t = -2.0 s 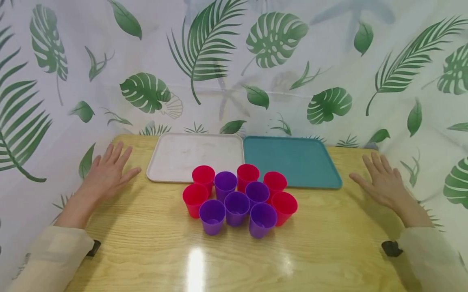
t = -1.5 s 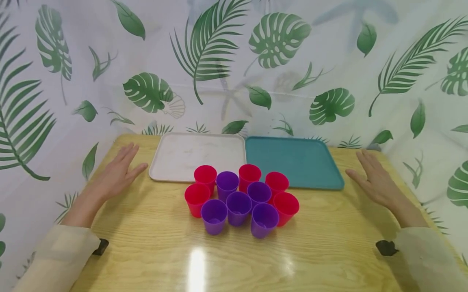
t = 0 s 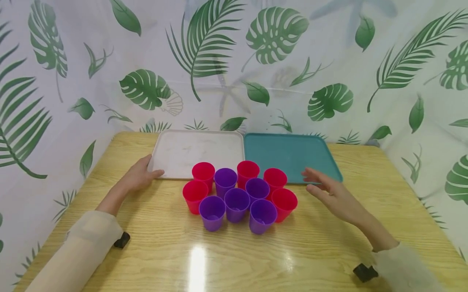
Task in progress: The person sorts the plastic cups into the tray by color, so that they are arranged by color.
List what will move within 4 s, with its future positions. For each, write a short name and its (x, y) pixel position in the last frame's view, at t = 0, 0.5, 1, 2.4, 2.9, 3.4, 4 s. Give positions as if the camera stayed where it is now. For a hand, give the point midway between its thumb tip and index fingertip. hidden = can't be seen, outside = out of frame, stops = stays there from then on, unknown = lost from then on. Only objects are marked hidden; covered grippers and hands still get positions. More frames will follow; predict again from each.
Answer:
red plastic cup: (284, 204) (284, 204) (283, 204) (307, 194) (320, 172) (322, 154) (322, 137)
right hand: (307, 175) (297, 185) (290, 193) (308, 187) (321, 166) (324, 148) (323, 131)

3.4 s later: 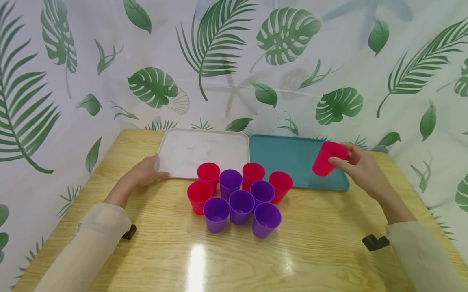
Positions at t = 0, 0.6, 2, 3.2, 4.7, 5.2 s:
red plastic cup: (330, 158) (329, 140) (321, 136) (323, 140) stops
right hand: (332, 152) (331, 135) (322, 132) (339, 123) (289, 174) (285, 178)

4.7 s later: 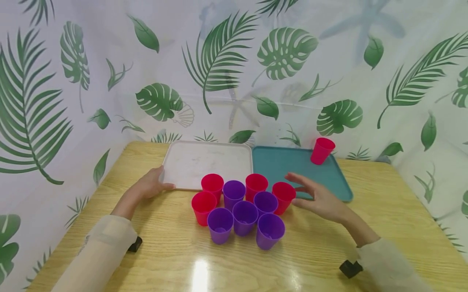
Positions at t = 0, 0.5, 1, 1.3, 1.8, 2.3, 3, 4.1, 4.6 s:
red plastic cup: (283, 196) (283, 196) (285, 196) (289, 195) (298, 188) (307, 173) (310, 161) (295, 148) (292, 151)
right hand: (291, 184) (287, 187) (287, 189) (292, 188) (300, 180) (311, 165) (314, 153) (300, 142) (297, 145)

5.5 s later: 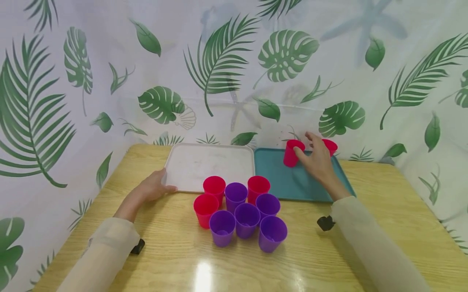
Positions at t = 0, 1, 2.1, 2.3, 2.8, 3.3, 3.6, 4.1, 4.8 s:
red plastic cup: (257, 187) (257, 187) (257, 187) (257, 187) (257, 187) (257, 187) (259, 186) (268, 176) (287, 165)
right hand: (303, 141) (289, 157) (267, 177) (264, 178) (258, 178) (257, 180) (260, 177) (269, 165) (288, 154)

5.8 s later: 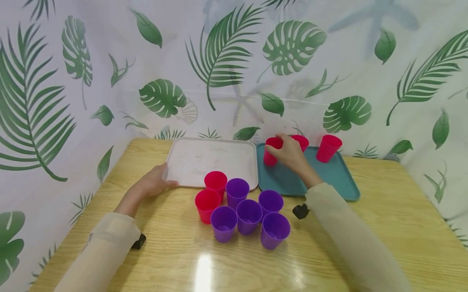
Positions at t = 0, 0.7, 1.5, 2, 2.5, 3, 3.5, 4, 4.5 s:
right hand: (276, 141) (275, 140) (267, 141) (246, 154) (237, 164) (229, 171) (227, 175) (224, 177) (222, 178)

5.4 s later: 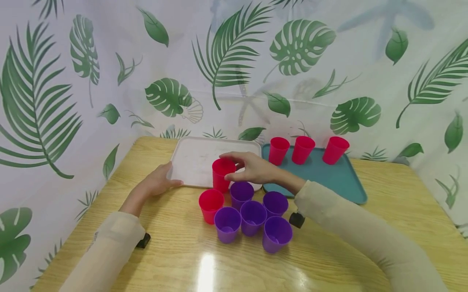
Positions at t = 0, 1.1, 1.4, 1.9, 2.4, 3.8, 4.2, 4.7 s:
red plastic cup: (223, 174) (279, 143) (302, 140) (326, 146) (329, 156) (325, 160) stops
right hand: (231, 167) (284, 135) (306, 133) (329, 138) (330, 146) (323, 147) (292, 154) (257, 163)

